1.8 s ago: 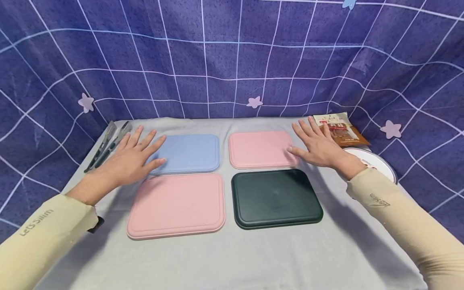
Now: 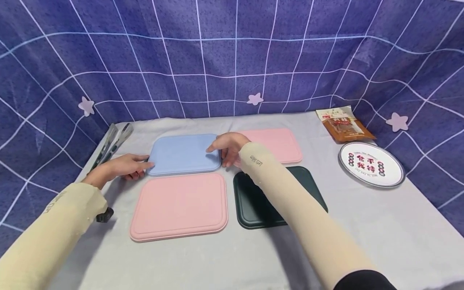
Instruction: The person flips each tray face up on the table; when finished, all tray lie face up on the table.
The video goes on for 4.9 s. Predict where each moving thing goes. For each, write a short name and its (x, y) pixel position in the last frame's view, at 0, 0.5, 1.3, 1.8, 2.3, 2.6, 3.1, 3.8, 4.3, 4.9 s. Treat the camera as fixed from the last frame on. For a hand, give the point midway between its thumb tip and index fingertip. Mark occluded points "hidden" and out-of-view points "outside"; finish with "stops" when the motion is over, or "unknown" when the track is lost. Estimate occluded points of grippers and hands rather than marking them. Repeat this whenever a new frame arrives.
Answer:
light blue plastic tray: (185, 154) (185, 153) (182, 150) (183, 146) (183, 142) (184, 141) (185, 138) (186, 137) stops
left hand: (146, 160) (146, 159) (144, 152) (143, 144) (146, 136) (148, 132) (149, 128) (151, 126) (157, 126) (160, 124)
right hand: (207, 145) (212, 155) (213, 149) (213, 149) (214, 147) (213, 150) (213, 151) (192, 126) (162, 105) (160, 108)

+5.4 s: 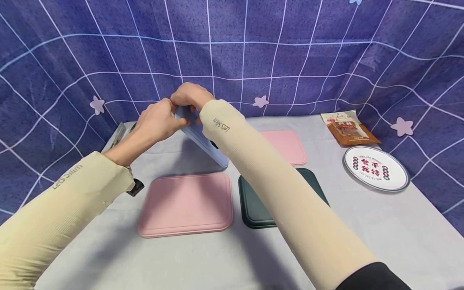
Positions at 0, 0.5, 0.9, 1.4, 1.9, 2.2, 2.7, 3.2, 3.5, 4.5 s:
light blue plastic tray: (199, 135) (208, 134) (217, 131) (229, 128) (242, 123) (232, 114) (219, 116) (205, 124) (200, 128) (195, 135)
left hand: (174, 120) (187, 113) (182, 122) (178, 132) (179, 142) (183, 137) (175, 131) (159, 132) (153, 135) (151, 141)
right hand: (174, 106) (185, 99) (194, 97) (223, 90) (259, 90) (257, 90) (248, 97) (239, 112) (234, 119) (228, 130)

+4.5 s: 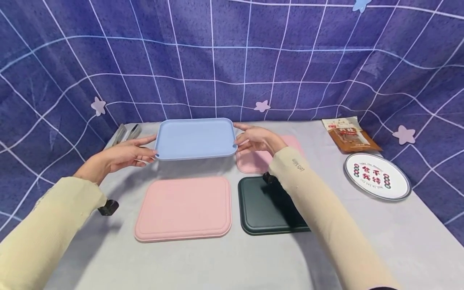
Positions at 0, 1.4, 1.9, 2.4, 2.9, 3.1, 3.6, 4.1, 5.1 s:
light blue plastic tray: (196, 139) (192, 151) (190, 154) stops
left hand: (152, 144) (150, 157) (151, 159) (150, 160) (151, 160) (151, 160) (151, 160) (151, 152) (220, 146)
right hand: (229, 134) (222, 146) (221, 149) (220, 150) (221, 150) (222, 150) (221, 149) (223, 146) (293, 148)

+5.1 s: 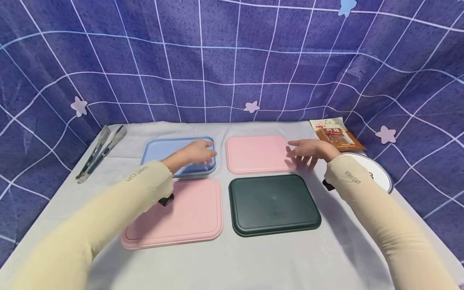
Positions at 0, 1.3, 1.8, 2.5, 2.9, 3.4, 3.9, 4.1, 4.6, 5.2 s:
pink plastic tray: (260, 154) (260, 154) (260, 152) (261, 150) (262, 147) (264, 143) (266, 140) stops
left hand: (210, 147) (226, 166) (227, 160) (231, 155) (235, 149) (240, 142) (244, 137) stops
right hand: (283, 149) (283, 150) (284, 149) (284, 149) (285, 149) (286, 149) (286, 149) (286, 149) (284, 145) (249, 113)

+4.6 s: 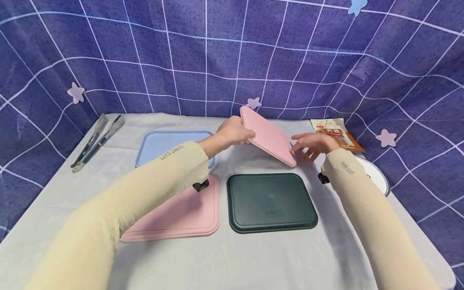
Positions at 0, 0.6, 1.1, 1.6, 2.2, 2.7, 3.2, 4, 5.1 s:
pink plastic tray: (268, 137) (268, 137) (269, 138) (267, 138) (271, 138) (284, 135) (290, 127) (310, 120) (278, 126)
left hand: (246, 134) (247, 137) (248, 132) (249, 129) (256, 126) (258, 134) (244, 144) (242, 142) (231, 126)
right hand: (286, 143) (252, 110) (242, 112) (247, 115) (253, 111) (261, 105) (272, 90) (322, 83) (306, 114)

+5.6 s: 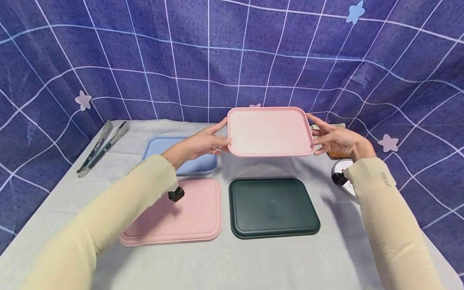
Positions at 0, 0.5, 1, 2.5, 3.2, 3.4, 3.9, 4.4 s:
pink plastic tray: (270, 131) (265, 136) (264, 139) (261, 153) stops
left hand: (225, 128) (222, 130) (222, 134) (222, 150) stops
right hand: (305, 128) (299, 134) (297, 137) (289, 151) stops

